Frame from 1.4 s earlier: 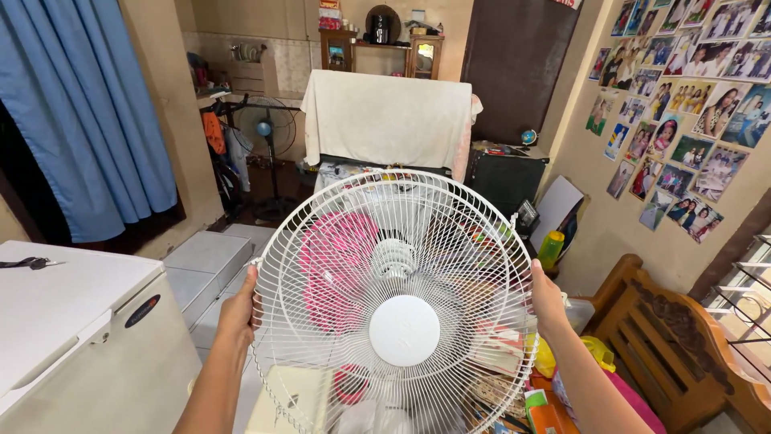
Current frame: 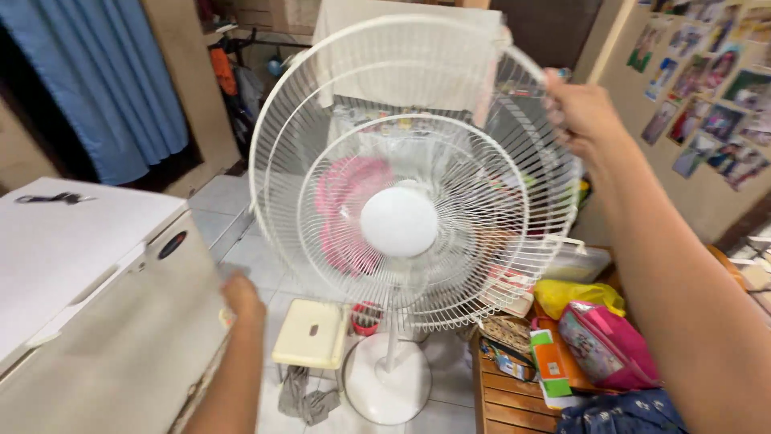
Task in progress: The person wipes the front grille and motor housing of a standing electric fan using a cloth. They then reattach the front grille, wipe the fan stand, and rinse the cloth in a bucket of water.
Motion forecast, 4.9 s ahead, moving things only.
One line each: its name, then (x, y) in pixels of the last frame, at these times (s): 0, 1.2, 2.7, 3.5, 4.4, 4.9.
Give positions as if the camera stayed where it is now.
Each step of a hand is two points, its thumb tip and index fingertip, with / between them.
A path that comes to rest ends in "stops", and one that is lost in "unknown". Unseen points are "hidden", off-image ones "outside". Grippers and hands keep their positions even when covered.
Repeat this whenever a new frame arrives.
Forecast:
white wire front fan grille: (400, 219) (410, 223) (450, 167) (410, 152) (377, 289) (402, 274)
left hand: (236, 271)/(235, 282) (255, 235)/(273, 256) (275, 92)/(280, 123) (242, 162)/(266, 178) (359, 152)/(332, 125) (292, 165)/(282, 194)
right hand: (550, 75)/(552, 103) (548, 235)/(536, 242) (544, 249)/(525, 245) (562, 186)/(546, 187) (403, 142)/(420, 154) (596, 138)/(608, 136)

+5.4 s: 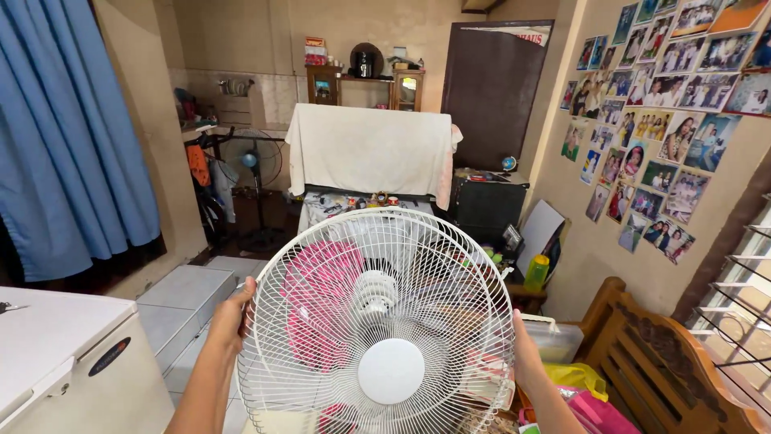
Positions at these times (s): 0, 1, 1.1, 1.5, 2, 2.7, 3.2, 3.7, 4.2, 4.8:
left hand: (251, 278)/(251, 304) (253, 294)/(249, 316) (251, 293)/(244, 315) (255, 285)/(250, 306) (259, 289)/(252, 311) (260, 290)/(247, 301) (257, 300)/(264, 312) (250, 303)/(259, 314) (254, 300)/(260, 305) (260, 293)/(259, 308)
right hand: (517, 315)/(498, 324) (508, 327)/(508, 338) (510, 325)/(509, 334) (515, 323)/(512, 334) (512, 327)/(511, 336) (509, 331)/(509, 339) (513, 320)/(506, 320) (512, 319)/(501, 322) (514, 267)/(482, 279) (494, 255)/(477, 273)

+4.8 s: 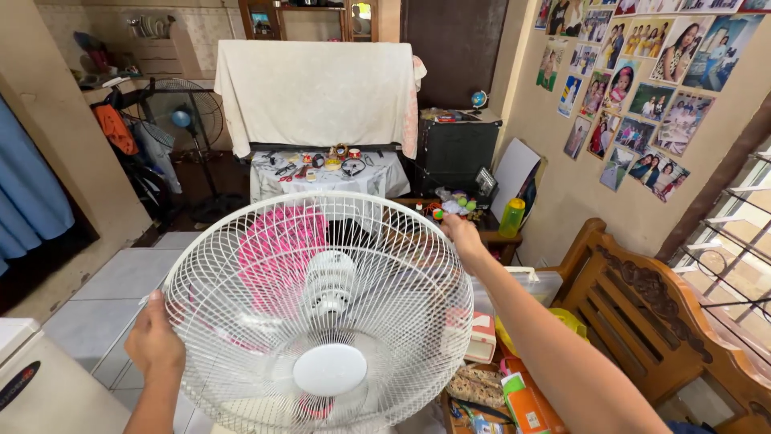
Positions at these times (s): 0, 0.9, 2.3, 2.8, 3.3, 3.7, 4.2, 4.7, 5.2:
white wire front fan grille: (329, 359) (327, 356) (247, 385) (322, 361) (311, 359) (369, 354) (338, 357) (363, 356) (363, 358)
left hand: (153, 292)/(163, 306) (147, 296)/(161, 299) (177, 230)/(236, 248) (193, 237)/(243, 259) (171, 243)/(228, 267) (157, 250)/(217, 259) (151, 256)/(165, 239) (264, 181)/(237, 202) (260, 201)/(257, 224)
right hand: (451, 212)/(433, 233) (453, 207)/(433, 226) (486, 348)/(493, 350) (462, 321)/(455, 313) (451, 324)/(442, 313) (455, 339)/(445, 324) (477, 336)/(454, 325) (476, 329)/(451, 323) (462, 326)/(440, 322)

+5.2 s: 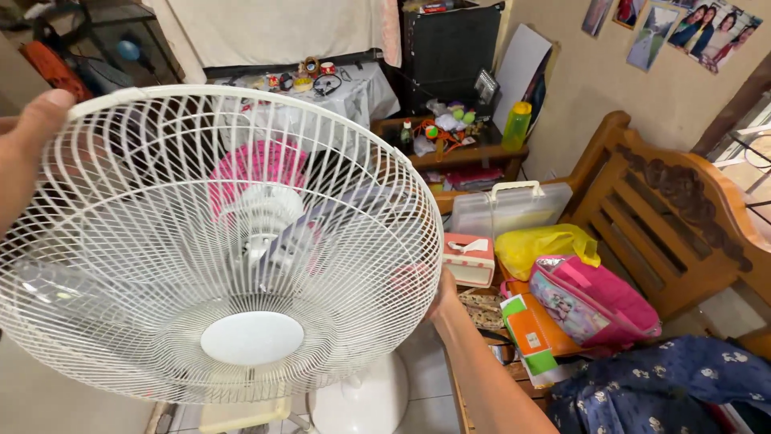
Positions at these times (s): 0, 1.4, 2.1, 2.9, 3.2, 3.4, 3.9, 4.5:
white wire front fan grille: (251, 323) (233, 339) (233, 339) (265, 318) (266, 304) (267, 292) (253, 272) (255, 246)
left hand: (56, 110)/(89, 151) outside (152, 383)/(185, 349) (233, 370)/(248, 325) (232, 373)/(248, 327) (233, 371)/(249, 324) (248, 373)/(256, 325) (257, 370)/(262, 329)
right hand: (437, 261)/(411, 259) (451, 328)/(421, 327) (367, 352)/(339, 336) (360, 334)/(335, 310) (363, 334)/(338, 312) (384, 333)/(359, 302) (386, 332)/(373, 281) (391, 325)/(373, 284)

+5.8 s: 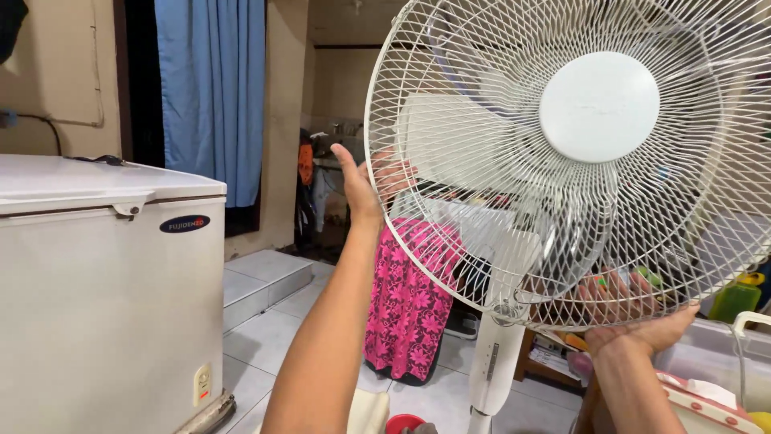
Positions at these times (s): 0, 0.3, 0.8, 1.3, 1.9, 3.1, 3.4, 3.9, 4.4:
white wire front fan grille: (596, 111) (587, 112) (565, 296) stops
left hand: (328, 151)/(392, 149) (333, 156)/(390, 153) (289, 261)/(303, 251) outside outside outside outside/(443, 431) (499, 424)/(501, 397) (490, 401)/(497, 383)
right hand: (699, 308)/(639, 275) (703, 300)/(643, 275) (602, 366)/(569, 352) outside outside outside outside outside outside

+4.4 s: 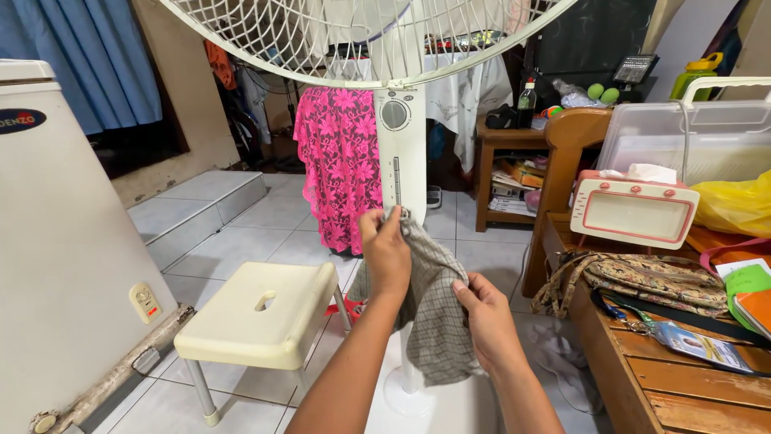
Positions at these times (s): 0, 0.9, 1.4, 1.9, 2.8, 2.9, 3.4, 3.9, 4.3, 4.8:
gray checkered cloth: (434, 304) (436, 313) (416, 284) (411, 301) (406, 270) (410, 274) (431, 247) (461, 315) (461, 310) (412, 259)
left hand: (397, 228)/(399, 207) (404, 226)/(404, 214) (386, 193)/(389, 181) (385, 203)/(388, 194) (384, 174)/(392, 151) (386, 171)/(394, 152) (408, 156)/(417, 140) (432, 222)/(432, 220) (424, 238)/(430, 230) (368, 149)/(375, 135)
right hand: (457, 282)/(448, 279) (445, 287)/(436, 284) (420, 295)/(419, 265) (415, 299)/(412, 289) (421, 282)/(422, 270) (419, 281)/(420, 270) (429, 275)/(430, 263) (459, 293)/(459, 283) (457, 289)/(455, 280) (434, 275)/(438, 259)

